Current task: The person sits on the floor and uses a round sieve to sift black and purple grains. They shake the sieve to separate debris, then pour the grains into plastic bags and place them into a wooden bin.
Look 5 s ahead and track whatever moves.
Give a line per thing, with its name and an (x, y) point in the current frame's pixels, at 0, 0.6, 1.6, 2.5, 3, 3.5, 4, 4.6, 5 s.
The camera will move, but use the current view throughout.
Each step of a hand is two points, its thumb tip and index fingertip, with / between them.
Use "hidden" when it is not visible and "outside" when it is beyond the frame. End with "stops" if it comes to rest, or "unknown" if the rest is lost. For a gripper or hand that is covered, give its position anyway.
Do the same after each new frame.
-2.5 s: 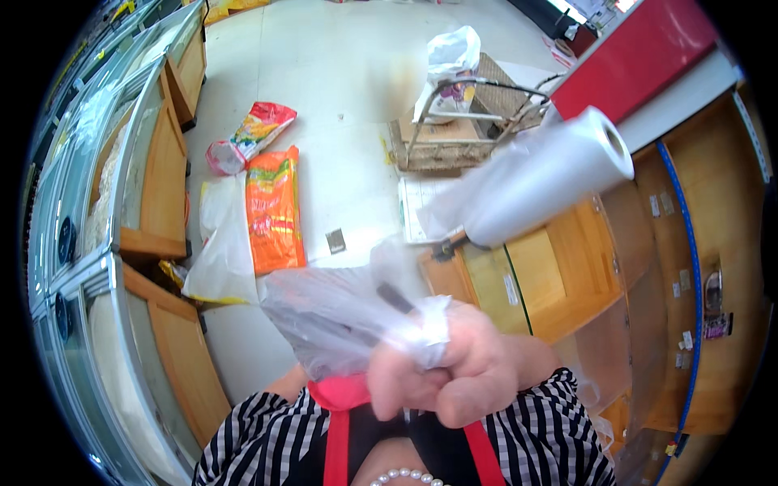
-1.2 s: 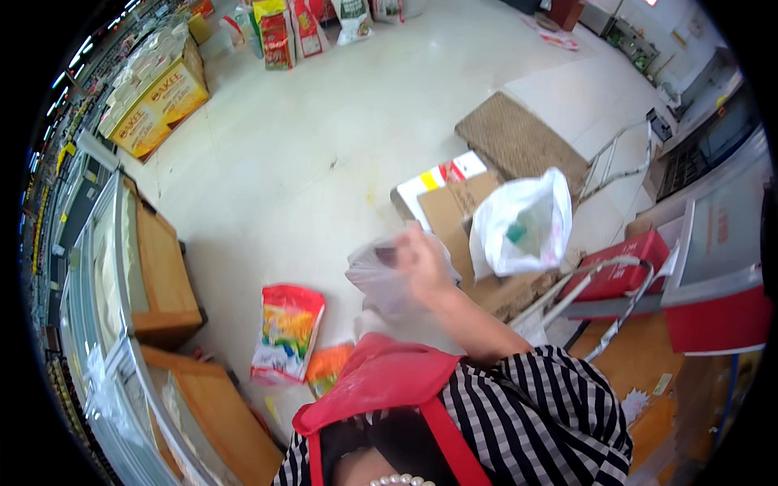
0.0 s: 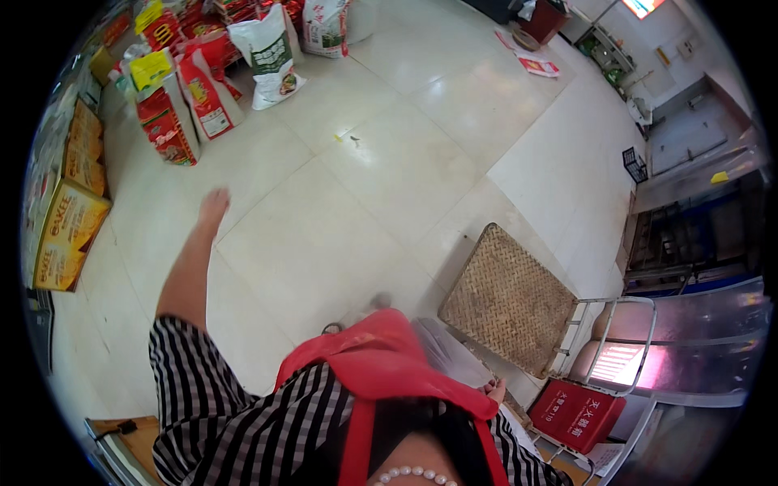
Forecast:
translucent plastic bag: (447, 352) (497, 217) (561, 122) (587, 94) (589, 77) (582, 59) (568, 33) (554, 22) (550, 22)
left hand: (215, 202)/(215, 203) (308, 186)/(299, 193) (432, 73)/(422, 73) (519, 48)/(515, 50) (567, 32)/(565, 33) (557, 45)/(555, 48) (548, 39)/(547, 42) (542, 34)/(541, 40) (546, 41)/(545, 46)
right hand: (501, 374)/(489, 379) (544, 252)/(537, 249) (587, 137)/(583, 133) (607, 104)/(605, 102) (608, 84)/(606, 83) (592, 62)/(592, 62) (578, 33)/(579, 36) (568, 10)/(568, 14) (565, 10)/(565, 12)

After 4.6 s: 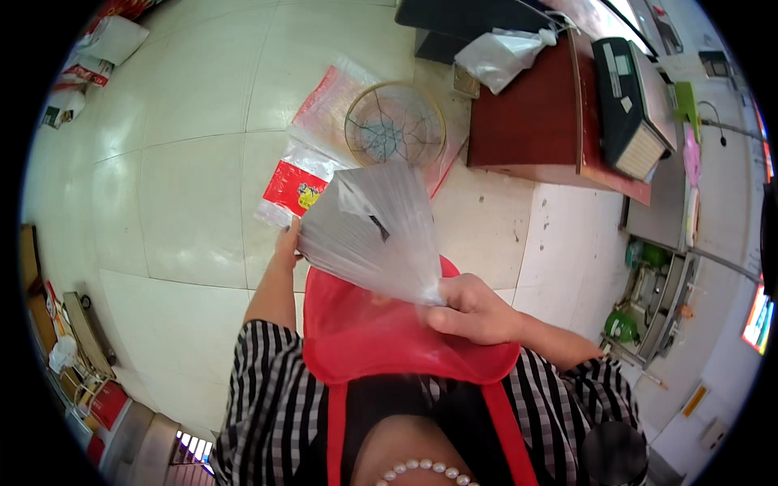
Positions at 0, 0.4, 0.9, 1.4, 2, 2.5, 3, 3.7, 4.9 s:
translucent plastic bag: (371, 231) (394, 210) (428, 194) (428, 171) (411, 149) (397, 140) (393, 142) (385, 140) (384, 159)
left hand: (296, 217)/(298, 225) (342, 238)/(350, 242) (386, 180)/(406, 185) (398, 185)/(408, 185) (408, 186)/(416, 185) (423, 174)/(429, 174) (423, 161)/(426, 164) (412, 137)/(416, 140) (391, 183)/(390, 190)
right hand: (426, 312)/(423, 310) (408, 284)/(428, 283) (539, 169)/(565, 197) (460, 161)/(469, 154) (414, 104)/(422, 113) (402, 111)/(412, 115) (393, 117)/(399, 120) (421, 129)/(422, 143) (392, 134)/(396, 122)

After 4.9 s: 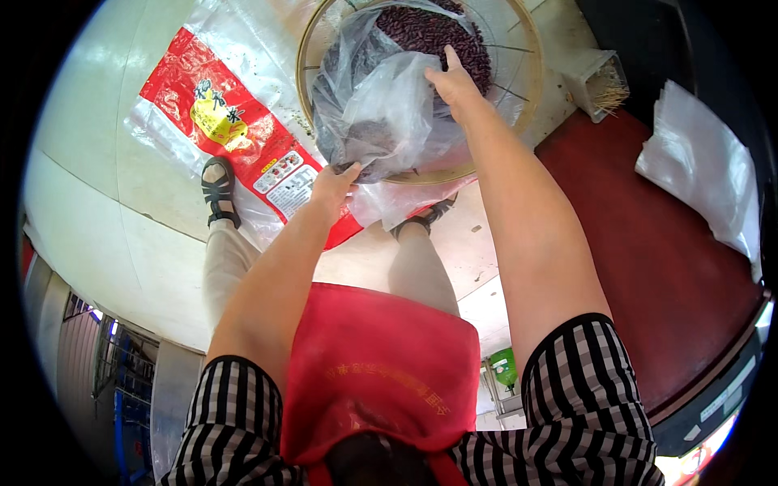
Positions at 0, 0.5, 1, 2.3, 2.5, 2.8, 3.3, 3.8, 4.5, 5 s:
translucent plastic bag: (379, 107) (401, 108) (437, 125) (496, 129) (499, 130) (503, 128) (488, 118) (525, 188) (611, 249) (663, 290)
left hand: (361, 164)/(353, 166) (362, 161)/(363, 167) (380, 197)/(386, 202) (390, 175)/(392, 163) (387, 158)/(388, 164) (393, 153)/(376, 159) (306, 113)/(314, 117) (357, 253)/(357, 264) (524, 351)/(514, 351) (599, 401)/(588, 394)
right hand: (428, 72)/(453, 53) (494, 112)/(489, 109) (529, 237)/(519, 227) (621, 129)/(611, 121) (634, 123)/(623, 115) (631, 131)/(624, 119) (605, 137)/(606, 121) (686, 217)/(666, 188) (725, 277)/(713, 242) (734, 296)/(744, 267)

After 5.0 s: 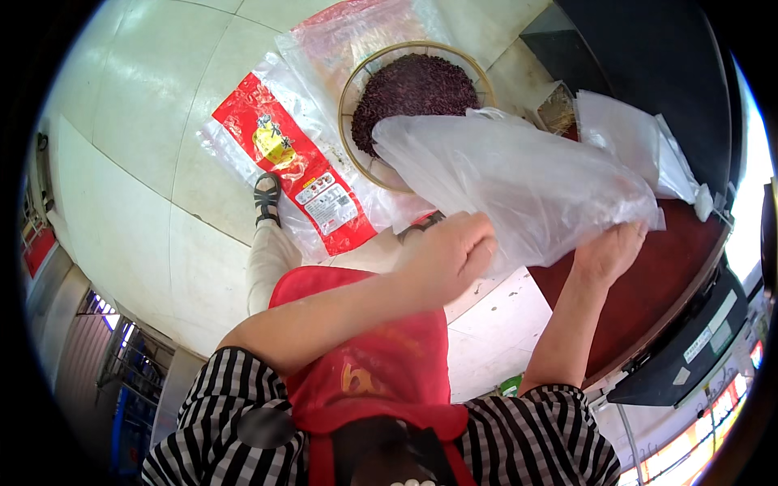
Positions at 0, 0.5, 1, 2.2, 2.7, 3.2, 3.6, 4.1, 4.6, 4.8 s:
translucent plastic bag: (511, 182) (520, 190) (509, 181) (453, 209) (377, 213) (376, 196) (365, 209) (363, 214) (285, 211) (237, 190)
left hand: (485, 238)/(481, 239) (496, 270)/(488, 270) (481, 263)/(474, 262) (393, 281)/(391, 277) (345, 199)/(336, 194) (400, 212)/(378, 178) (335, 243)/(337, 240) (334, 269)/(336, 268) (191, 244)/(196, 243) (168, 248)/(171, 245)
right hand: (613, 195)/(620, 175) (633, 205)/(627, 183) (633, 220)/(633, 199) (525, 272)/(521, 252) (343, 301)/(337, 288) (292, 298)/(284, 290) (323, 329)/(312, 299) (370, 289)/(373, 273) (394, 294)/(398, 284) (391, 313)/(393, 296)

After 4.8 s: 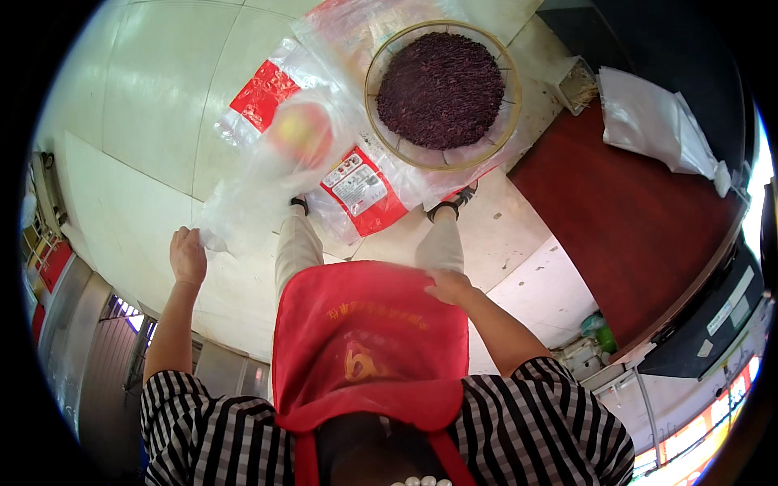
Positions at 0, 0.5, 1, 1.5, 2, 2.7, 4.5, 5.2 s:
translucent plastic bag: (270, 176) (207, 174) (217, 178) (221, 158) stops
round wooden sieve: (442, 95) (442, 95) (442, 95) (442, 95) (442, 95) (442, 95) (438, 93) (394, 131)
left hand: (197, 243)/(200, 239) (135, 224)/(134, 224) (206, 243)/(209, 233) (281, 313)/(276, 295) (291, 356)/(288, 350) (259, 411)/(269, 406) (373, 108)/(366, 88) (321, 147)/(316, 122)
right hand: (428, 289)/(429, 272) (441, 303)/(453, 283) (448, 342)/(457, 320) (449, 350)/(457, 343) (444, 395)/(444, 392) (406, 396)/(406, 396) (504, 119)/(504, 113) (463, 175)/(465, 167)

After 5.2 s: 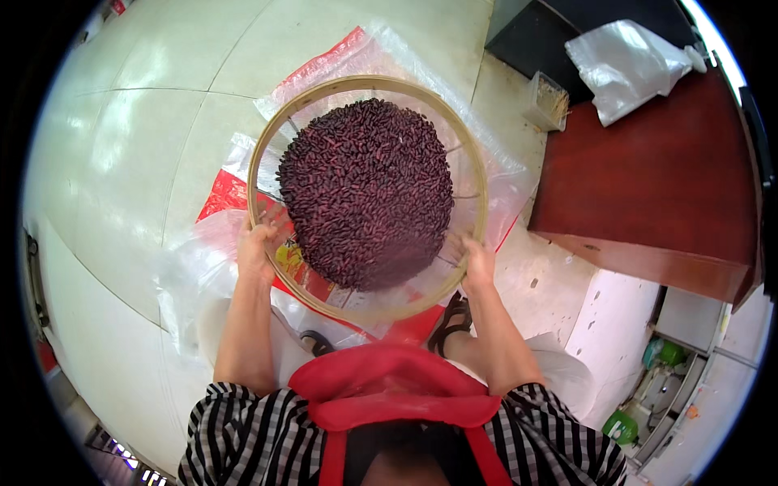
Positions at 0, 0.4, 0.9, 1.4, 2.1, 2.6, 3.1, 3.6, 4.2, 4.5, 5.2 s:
round wooden sieve: (367, 198) (341, 240) (365, 231) (358, 215) (297, 276) (352, 244) (359, 266) (350, 278) (350, 272) (344, 272) (356, 275)
left hand: (280, 231)/(273, 204) (272, 241)/(267, 216) (283, 237)/(275, 213) (272, 228)/(267, 202) (248, 235)/(245, 212) (189, 252)/(191, 232) (185, 275)/(186, 273) (203, 268)/(204, 261) (199, 291)/(202, 277) (195, 304)/(199, 288) (208, 321)/(206, 304)
right hand: (470, 238)/(470, 229) (461, 260)/(463, 250) (483, 247)/(483, 243) (468, 233)/(466, 231) (473, 241)/(473, 233) (550, 219)/(540, 195) (539, 245)/(525, 221) (530, 256)/(515, 230) (528, 259)/(516, 231) (523, 267)/(513, 236) (522, 283)/(532, 236)

